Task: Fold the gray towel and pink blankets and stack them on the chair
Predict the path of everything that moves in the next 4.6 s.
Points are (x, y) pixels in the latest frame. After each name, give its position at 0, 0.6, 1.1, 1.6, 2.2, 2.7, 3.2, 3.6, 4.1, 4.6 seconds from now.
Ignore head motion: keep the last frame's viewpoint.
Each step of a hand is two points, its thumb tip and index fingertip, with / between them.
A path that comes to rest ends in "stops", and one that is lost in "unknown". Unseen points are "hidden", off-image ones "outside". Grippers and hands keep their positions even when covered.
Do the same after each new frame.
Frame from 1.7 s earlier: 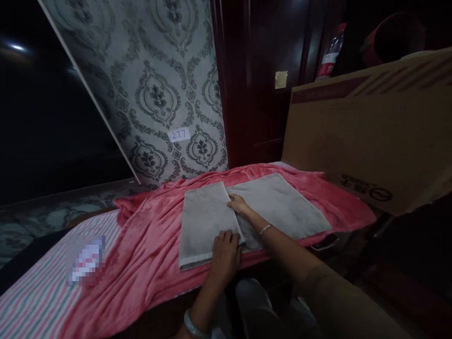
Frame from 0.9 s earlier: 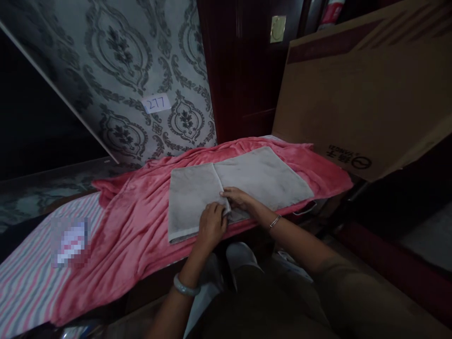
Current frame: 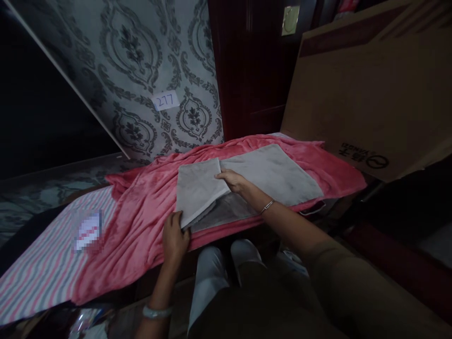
gray towel: (244, 185) (243, 184) (240, 185) (233, 185) (230, 185) (231, 185) (233, 184) (225, 191) (217, 189) (219, 189)
left hand: (184, 227)/(182, 213) (177, 232)/(181, 215) (177, 233)/(186, 220) (177, 222)/(183, 219) (226, 205)/(227, 192) (226, 206)/(227, 193) (227, 206)/(227, 193) (226, 202)/(224, 189) (201, 186)/(196, 184) (205, 183)/(197, 180)
right hand: (213, 180)/(208, 174) (218, 186)/(215, 179) (224, 188)/(220, 178) (224, 194)/(223, 179) (295, 173)/(294, 164) (299, 173)/(297, 173) (295, 174)/(295, 171) (263, 160)/(258, 160) (205, 206)/(203, 200) (215, 223)/(208, 209)

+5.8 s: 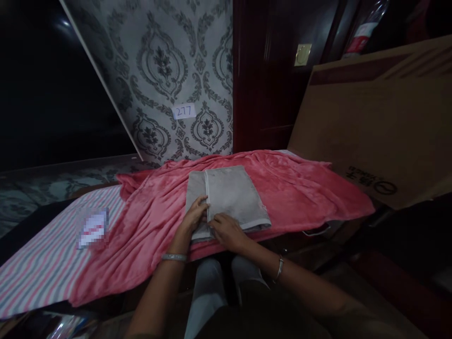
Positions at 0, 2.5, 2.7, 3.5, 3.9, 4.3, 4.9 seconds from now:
left hand: (211, 206)/(209, 197) (211, 188)/(206, 178) (212, 174)/(208, 165) (221, 189)/(218, 180) (222, 191)/(219, 182) (214, 201)/(211, 191) (213, 198)/(214, 193)
right hand: (215, 229)/(208, 229) (224, 220)/(218, 205) (223, 219)/(218, 204) (229, 187)/(226, 178) (230, 190)/(228, 181) (220, 233)/(217, 210) (217, 229)/(212, 221)

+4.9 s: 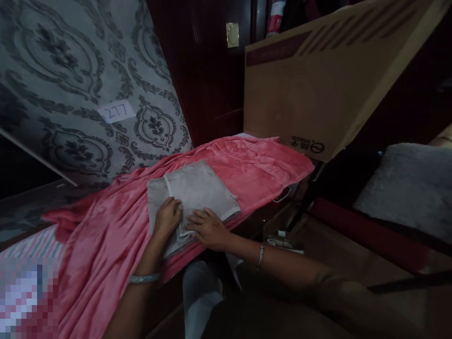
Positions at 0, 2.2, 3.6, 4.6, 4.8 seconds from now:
gray towel: (192, 198) (187, 206) (192, 224) (196, 224) (193, 230)
left hand: (181, 204)/(181, 198) (171, 168)/(166, 164) (147, 248)/(148, 241) unknown
right hand: (191, 236)/(184, 230) (199, 218)/(192, 204) (217, 250)/(200, 245) (224, 193)/(220, 182) (193, 206)/(181, 185)

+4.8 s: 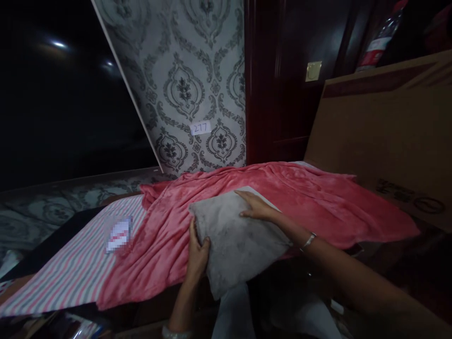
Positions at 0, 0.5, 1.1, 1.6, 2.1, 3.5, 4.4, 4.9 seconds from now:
gray towel: (237, 237) (241, 241) (251, 239) (251, 239) (252, 242) (254, 228) (313, 190) outside
left hand: (208, 237)/(193, 217) (209, 242)/(199, 219) (218, 248)/(211, 216) (218, 243)/(207, 214) (228, 244)/(212, 218) (237, 257)/(217, 232) (278, 159)/(260, 148) outside
right hand: (240, 215)/(234, 192) (211, 212)/(202, 203) (232, 214)/(205, 197) (224, 223)/(208, 216) (235, 213)/(234, 210) (241, 184)/(240, 186) outside unknown

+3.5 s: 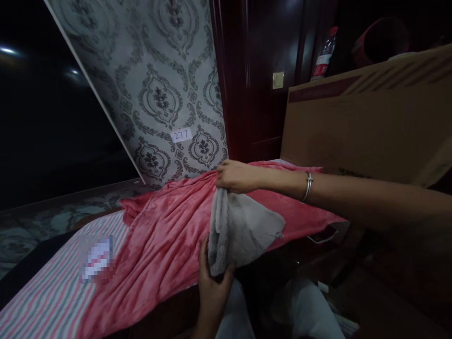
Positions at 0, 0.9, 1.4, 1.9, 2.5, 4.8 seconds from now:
gray towel: (242, 228) (283, 185) outside outside outside outside
left hand: (227, 259)/(206, 238) (250, 161)/(235, 153) outside/(416, 184) outside outside unknown
right hand: (225, 187)/(224, 189) (384, 99)/(369, 99) unknown

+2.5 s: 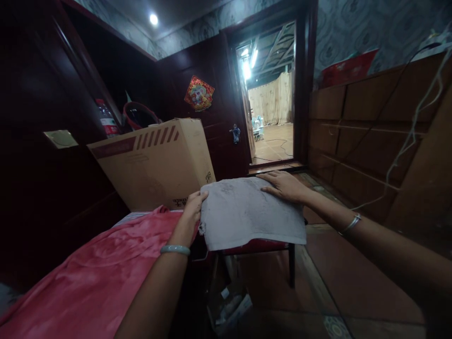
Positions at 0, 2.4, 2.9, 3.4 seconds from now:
gray towel: (251, 213) (226, 219) (226, 219) hidden
right hand: (259, 188)/(255, 177) outside outside outside

